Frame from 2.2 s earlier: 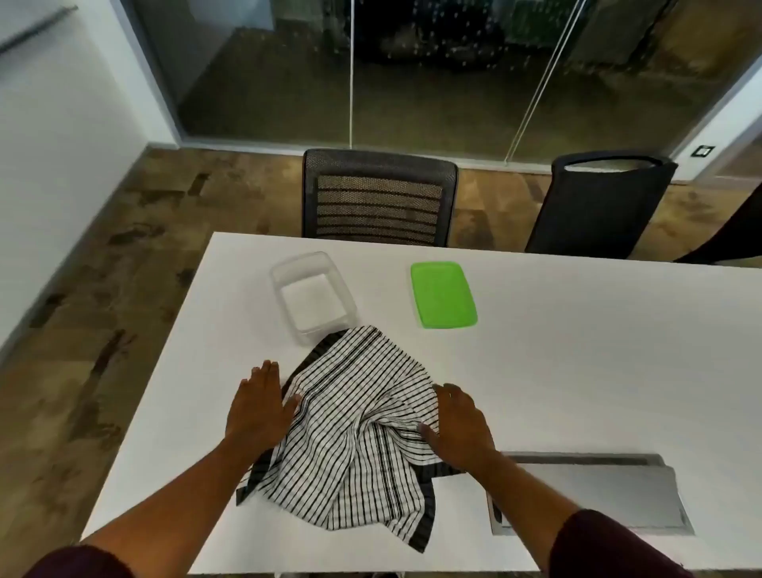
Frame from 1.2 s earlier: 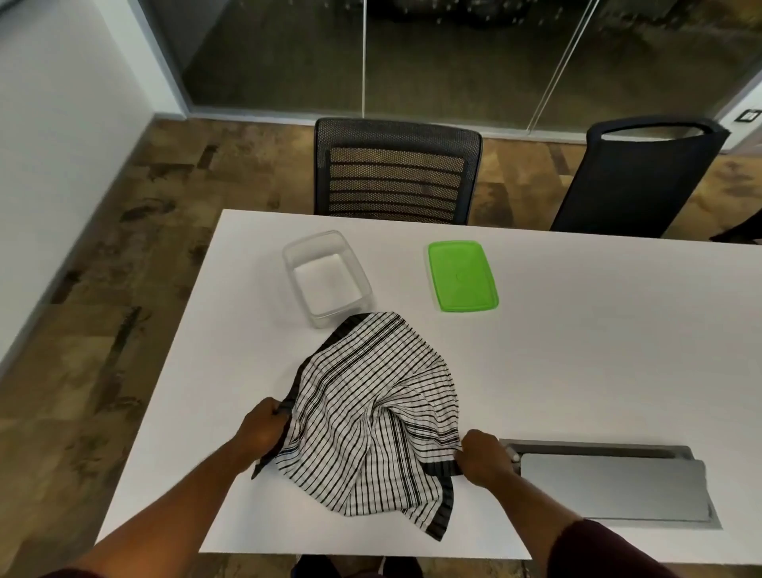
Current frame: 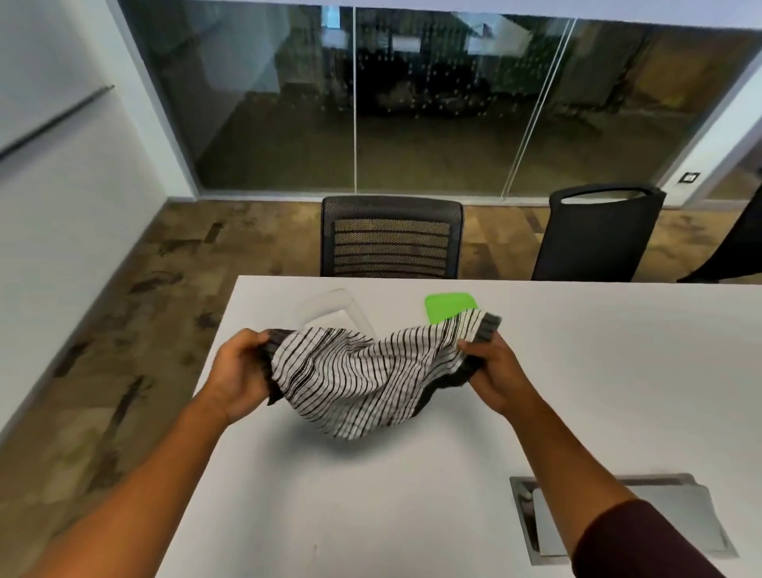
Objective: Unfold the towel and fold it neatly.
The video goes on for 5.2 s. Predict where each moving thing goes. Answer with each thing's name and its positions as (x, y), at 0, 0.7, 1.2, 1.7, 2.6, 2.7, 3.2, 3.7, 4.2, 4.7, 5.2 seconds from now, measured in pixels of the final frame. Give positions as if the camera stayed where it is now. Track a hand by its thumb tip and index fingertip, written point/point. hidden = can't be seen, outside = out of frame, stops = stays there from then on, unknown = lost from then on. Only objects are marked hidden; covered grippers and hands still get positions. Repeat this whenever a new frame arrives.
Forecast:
black and white checked towel: (375, 375) (385, 381) (388, 366) (382, 338) (401, 322) (403, 326) (391, 358) (391, 369) (364, 372) (373, 385) (375, 387)
left hand: (270, 336)/(295, 335) (278, 344)/(291, 331) (265, 325)/(264, 304) (254, 292)/(253, 282) (241, 262)/(250, 271) (244, 264)/(255, 271) (266, 275)/(272, 281) (327, 305)/(340, 317) (358, 298)/(374, 305) (380, 306)/(390, 309) (376, 317)/(396, 323)
right hand: (454, 351)/(454, 324) (488, 348)/(479, 343) (507, 328)/(513, 314) (515, 314)/(511, 297) (557, 269)/(552, 269) (560, 269)/(553, 263) (510, 333)/(502, 331) (450, 316)/(450, 301) (395, 322)/(377, 307) (374, 307)/(388, 304) (375, 335)/(392, 327)

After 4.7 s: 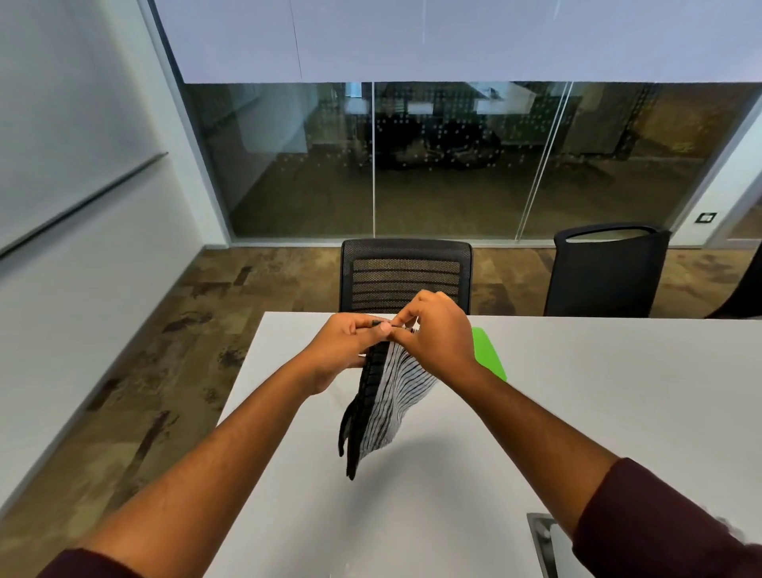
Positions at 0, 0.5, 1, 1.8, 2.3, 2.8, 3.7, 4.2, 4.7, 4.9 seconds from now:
black and white checked towel: (381, 396) (383, 399) (388, 394) (383, 367) (408, 347) (405, 364) (389, 383) (391, 369) (397, 359) (399, 356)
left hand: (388, 326)/(397, 330) (385, 337)/(402, 343) (399, 335)/(412, 335) (335, 304)/(353, 310) (347, 311)/(367, 303) (353, 361)/(410, 336) (379, 361)/(391, 319) (391, 342)/(392, 303) (380, 312)/(422, 292) (364, 304)/(401, 276)
right hand: (383, 329)/(395, 326) (384, 353)/(399, 347) (394, 338)/(406, 337) (445, 346)/(453, 345) (471, 310)/(466, 302) (456, 315)/(459, 312) (389, 358)/(397, 355) (388, 366)/(380, 353) (402, 377)/(400, 331) (415, 389)/(412, 375)

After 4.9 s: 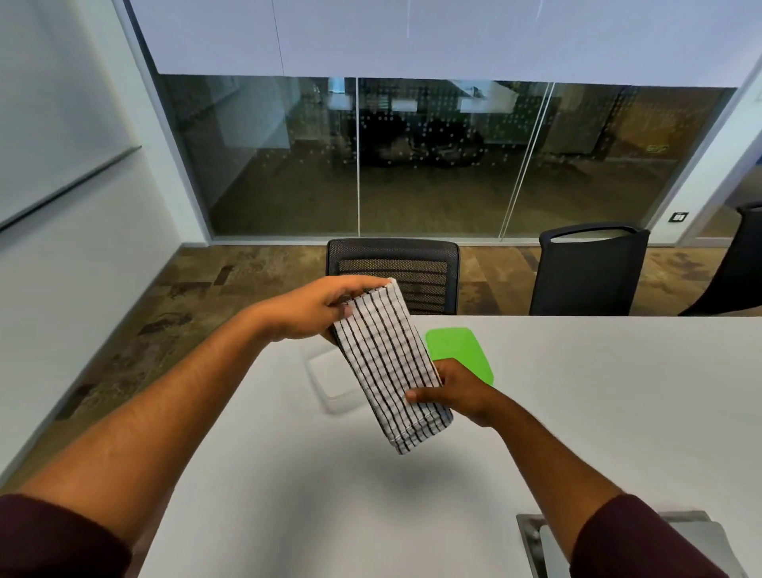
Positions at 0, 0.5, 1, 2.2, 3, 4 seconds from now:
black and white checked towel: (389, 364) (381, 366) (378, 384) (372, 368) (362, 380) (373, 402)
left hand: (353, 310)/(391, 281) (315, 355)/(328, 330) (316, 343)/(322, 356) (349, 348)/(379, 347) (358, 358)/(368, 349) (362, 364)/(385, 371)
right hand: (406, 396)/(402, 381) (437, 368)/(421, 365) (441, 358)/(437, 378) (394, 355)/(391, 337) (393, 367)/(385, 337) (395, 380)/(393, 368)

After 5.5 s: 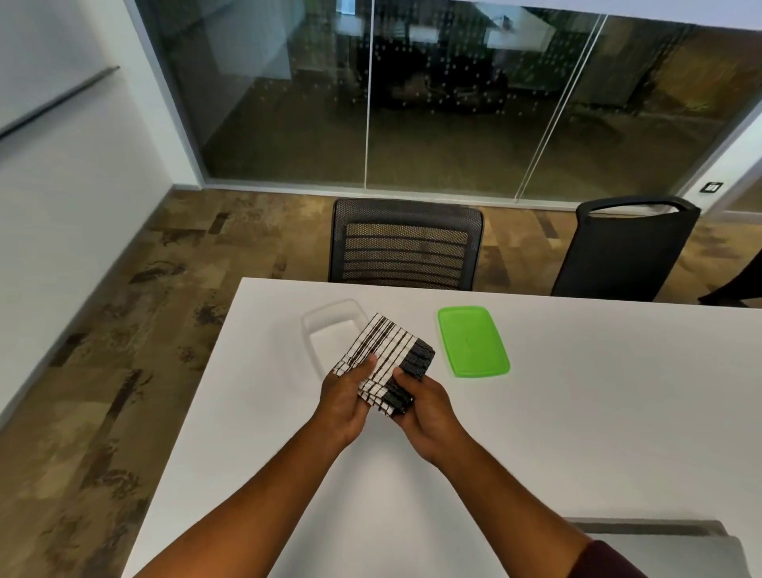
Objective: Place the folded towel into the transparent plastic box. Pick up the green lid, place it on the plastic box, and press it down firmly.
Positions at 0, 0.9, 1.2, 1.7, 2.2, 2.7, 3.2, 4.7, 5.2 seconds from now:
black and white checked towel: (385, 361) (395, 355) (399, 370) (396, 493) (385, 522) (378, 524) stops
transparent plastic box: (333, 335) (341, 343) (358, 377) (385, 496) (403, 519) (399, 529) stops
left hand: (378, 360)/(381, 353) (320, 367)/(315, 352) (327, 380)/(330, 369) (366, 447)/(378, 446) (373, 470)/(382, 462) (333, 500)/(332, 497) (330, 503)/(335, 498) (451, 355)/(438, 356) (451, 341)/(448, 359)
right hand: (390, 373)/(385, 362) (399, 353)/(396, 346) (405, 373)/(402, 361) (408, 495)/(399, 489) (397, 528)/(389, 516) (407, 527)/(404, 522) (397, 526)/(403, 530) (494, 368)/(507, 362) (496, 377)/(498, 367)

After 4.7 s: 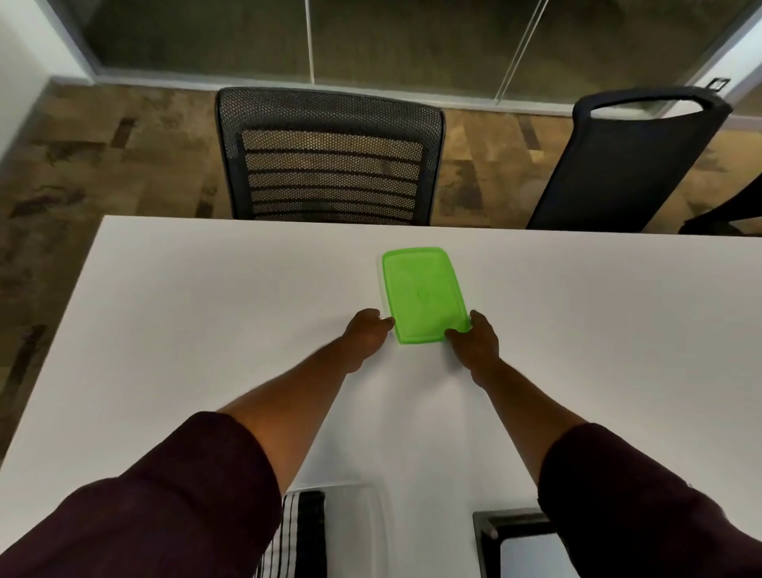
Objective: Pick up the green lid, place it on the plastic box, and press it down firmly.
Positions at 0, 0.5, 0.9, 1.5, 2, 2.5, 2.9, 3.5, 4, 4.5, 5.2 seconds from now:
transparent plastic box: (333, 534) (333, 534) (333, 534) (333, 534) (333, 534) (333, 534) (333, 534) (333, 534) (333, 534) (321, 546) (312, 541)
green plastic lid: (424, 294) (425, 307) (384, 311) (308, 473) (299, 532) (305, 570) (304, 564) (306, 557) (308, 551) (314, 548) (312, 526)
left hand: (393, 321)/(379, 320) (392, 307)/(390, 325) (329, 331)/(341, 355) (217, 477)/(246, 463) (207, 540)/(220, 510) (228, 575)/(223, 568) (228, 571)/(219, 560) (228, 567)/(217, 562) (234, 556)/(221, 546) (223, 491)/(230, 509) (231, 470)/(240, 503)
right hand: (450, 333)/(468, 322) (451, 345)/(456, 330) (434, 369)/(427, 343) (391, 503)/(370, 498) (365, 577)/(379, 513) outside/(392, 523) (368, 576)/(386, 518) (369, 568)/(385, 515) (363, 560)/(387, 505) (378, 486)/(376, 507) (385, 459)/(385, 509)

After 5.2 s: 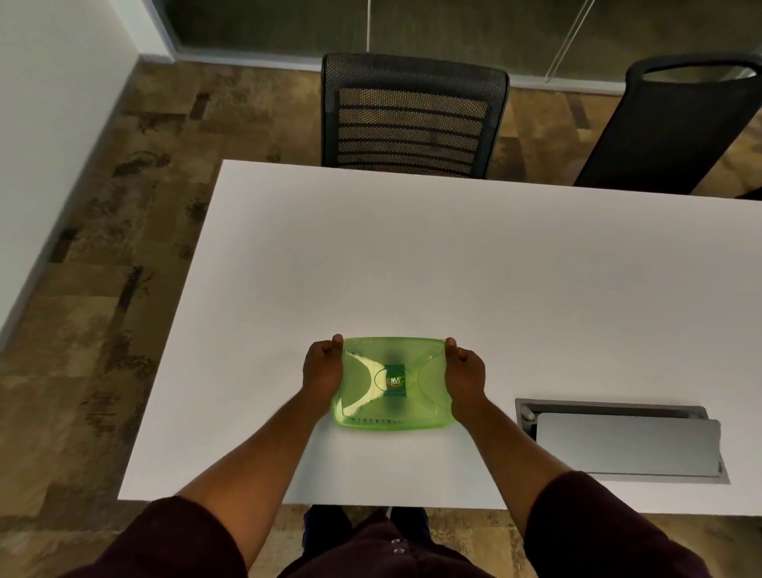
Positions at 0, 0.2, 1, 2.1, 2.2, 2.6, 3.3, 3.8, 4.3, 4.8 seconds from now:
transparent plastic box: (394, 391) (393, 392) (395, 388) (394, 387) (394, 387) (394, 387) (395, 386) (402, 332) (402, 247) (406, 209)
green plastic lid: (394, 381) (393, 382) (395, 379) (394, 376) (394, 378) (394, 377) (395, 377) (402, 324) (402, 239) (406, 203)
left hand: (337, 335)/(344, 358) (323, 363)/(324, 377) (336, 402)/(336, 426) (383, 424)/(379, 333) (382, 422)/(389, 333) (384, 418)/(389, 331) (343, 372)/(346, 370) (348, 316)/(356, 316) (351, 222)/(359, 234) (360, 187)/(366, 199)
right hand: (451, 339)/(453, 367) (463, 357)/(453, 382) (452, 392)/(454, 406) (397, 428)/(408, 332) (398, 426)/(403, 333) (400, 422)/(403, 334) (445, 363)/(448, 380) (444, 312)/(442, 323) (443, 226)/(440, 243) (441, 192)/(442, 201)

